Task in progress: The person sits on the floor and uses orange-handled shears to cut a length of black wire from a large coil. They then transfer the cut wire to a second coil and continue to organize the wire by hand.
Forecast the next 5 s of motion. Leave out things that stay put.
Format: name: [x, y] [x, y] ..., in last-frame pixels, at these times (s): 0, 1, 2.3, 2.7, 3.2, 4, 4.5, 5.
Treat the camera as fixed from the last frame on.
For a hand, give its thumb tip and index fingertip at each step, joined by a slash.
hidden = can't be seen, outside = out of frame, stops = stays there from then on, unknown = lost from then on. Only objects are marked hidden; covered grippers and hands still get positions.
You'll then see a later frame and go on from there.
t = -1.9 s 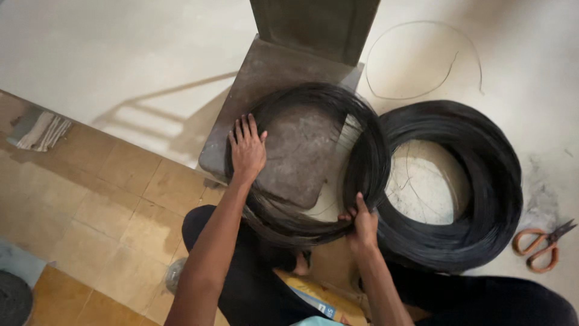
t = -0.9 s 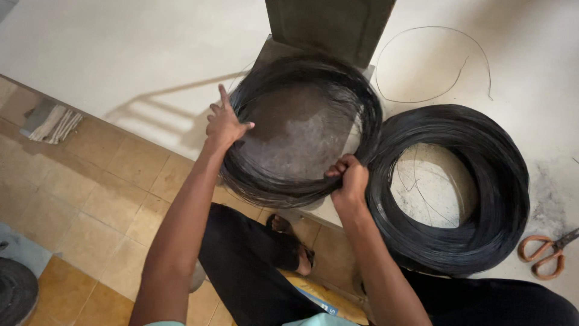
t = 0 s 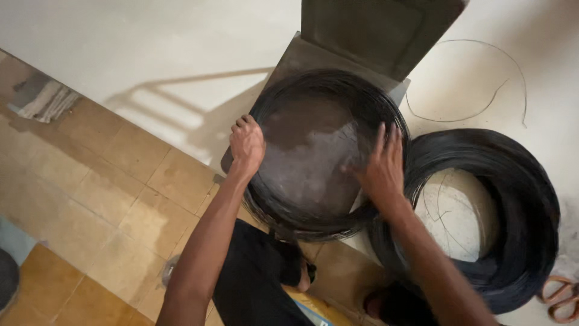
left hand: [260, 136]/[245, 121] [258, 139]/[249, 121] [282, 171]/[292, 175] [274, 181]/[286, 183] [270, 191]/[277, 194] [288, 170]/[280, 167] [284, 170]/[279, 175] [298, 146]/[297, 161]
right hand: [346, 168]/[382, 125] [361, 127]/[386, 107] [394, 110]/[404, 115] [328, 185]/[331, 173] [324, 254]/[316, 234] [353, 251]/[341, 238] [363, 248]/[350, 232] [446, 206]/[439, 203]

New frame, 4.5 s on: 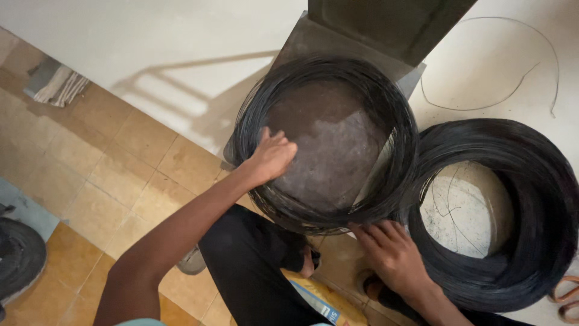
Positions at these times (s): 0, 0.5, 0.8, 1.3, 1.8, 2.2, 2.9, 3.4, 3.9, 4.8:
left hand: [287, 157]/[282, 162] [298, 135]/[299, 150] [329, 171]/[339, 149] [367, 230]/[363, 207] [348, 225]/[362, 209] [371, 224]/[361, 212] [321, 118]/[337, 85] [321, 86]/[308, 43] [314, 93]/[303, 49] [299, 92]/[288, 60]
right hand: [364, 241]/[352, 224] [455, 200]/[447, 197] [519, 182]/[523, 184] [485, 107]/[481, 93] [398, 77]/[389, 70] [396, 72]/[388, 66] [362, 93]/[383, 59] [363, 121]/[397, 76] [343, 177]/[344, 167] [357, 205]/[372, 199]

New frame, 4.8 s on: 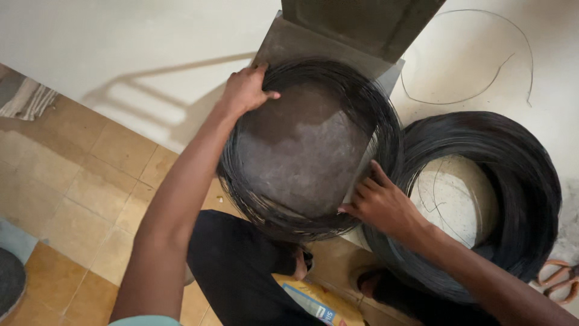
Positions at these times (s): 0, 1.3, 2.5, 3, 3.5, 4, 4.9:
left hand: [279, 95]/[265, 63] [269, 112]/[278, 65] [280, 192]/[271, 179] [350, 242]/[342, 214] [356, 218]/[343, 191] [439, 183]/[444, 172] [388, 226]/[383, 193]
right hand: [343, 209]/[356, 202] [396, 223]/[394, 219] [350, 140]/[352, 117] [446, 102]/[481, 93] [554, 143]/[543, 144] [503, 185]/[509, 184] [550, 192]/[543, 188]

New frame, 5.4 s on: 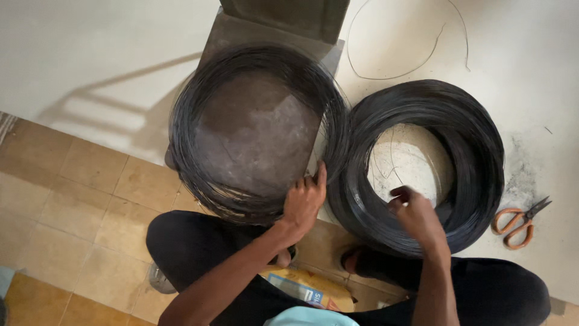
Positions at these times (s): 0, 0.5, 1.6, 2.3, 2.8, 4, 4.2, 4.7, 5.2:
smaller black wire coil: [260, 134] [247, 128] [243, 129] [239, 137] [246, 133] [242, 130] [247, 133] [244, 131] [243, 128]
left hand: [314, 181]/[321, 163] [296, 191]/[302, 162] [280, 139]/[285, 139] [329, 173]/[319, 154] [327, 176]/[303, 157] [337, 178]/[316, 144] [327, 170]/[314, 143] [325, 170]/[313, 145] [316, 181]/[305, 180]
right hand: [394, 201]/[389, 193] [336, 195]/[332, 192] [331, 184]/[330, 179] [329, 164]/[324, 168] [364, 161]/[356, 190] [423, 177]/[419, 213] [442, 184]/[434, 219] [470, 204]/[465, 243] [421, 210]/[404, 211]

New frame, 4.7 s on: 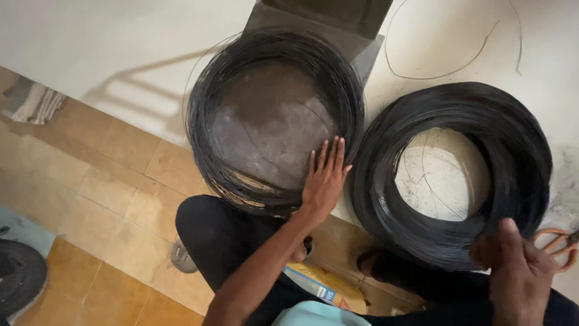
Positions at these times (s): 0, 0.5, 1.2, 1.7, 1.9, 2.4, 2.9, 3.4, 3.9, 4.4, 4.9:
left hand: [352, 168]/[342, 141] [341, 178]/[330, 176] [339, 187]/[320, 171] [320, 156]/[317, 162] [322, 152]/[319, 162] [359, 186]/[349, 157] [341, 182]/[334, 175] [346, 187]/[328, 178] [339, 189]/[326, 178] [332, 181]/[316, 177] [330, 159]/[335, 163]
right hand: [511, 219]/[500, 260] [451, 219]/[432, 218] [336, 191]/[331, 190] [322, 184]/[316, 173] [358, 187]/[356, 177] [397, 168]/[381, 173] [411, 200]/[420, 222] [427, 205]/[432, 226] [350, 190]/[350, 201] [330, 183]/[326, 179] [364, 198]/[361, 190]

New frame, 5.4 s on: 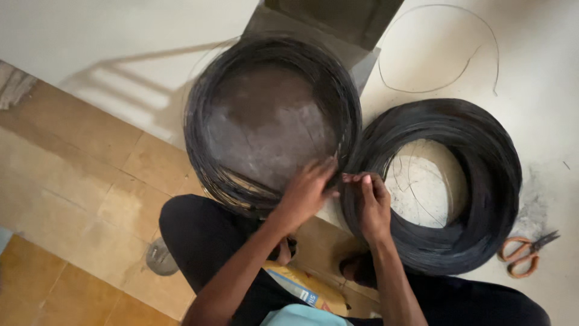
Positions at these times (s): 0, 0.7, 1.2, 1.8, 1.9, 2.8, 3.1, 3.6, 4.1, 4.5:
left hand: [340, 190]/[337, 158] [338, 185]/[333, 178] [340, 186]/[326, 172] [341, 185]/[322, 174] [332, 178]/[321, 177] [356, 190]/[360, 187] [342, 188]/[329, 172] [337, 190]/[329, 181] [338, 192]/[333, 180] [266, 173]/[258, 165]
right hand: [366, 177]/[351, 181] [377, 183]/[370, 200] [377, 193]/[365, 195] [322, 178]/[317, 172] [318, 174]/[314, 170] [345, 200]/[349, 191] [351, 182]/[345, 188] [347, 181]/[349, 185] [342, 180]/[331, 180] [336, 175]/[337, 172]

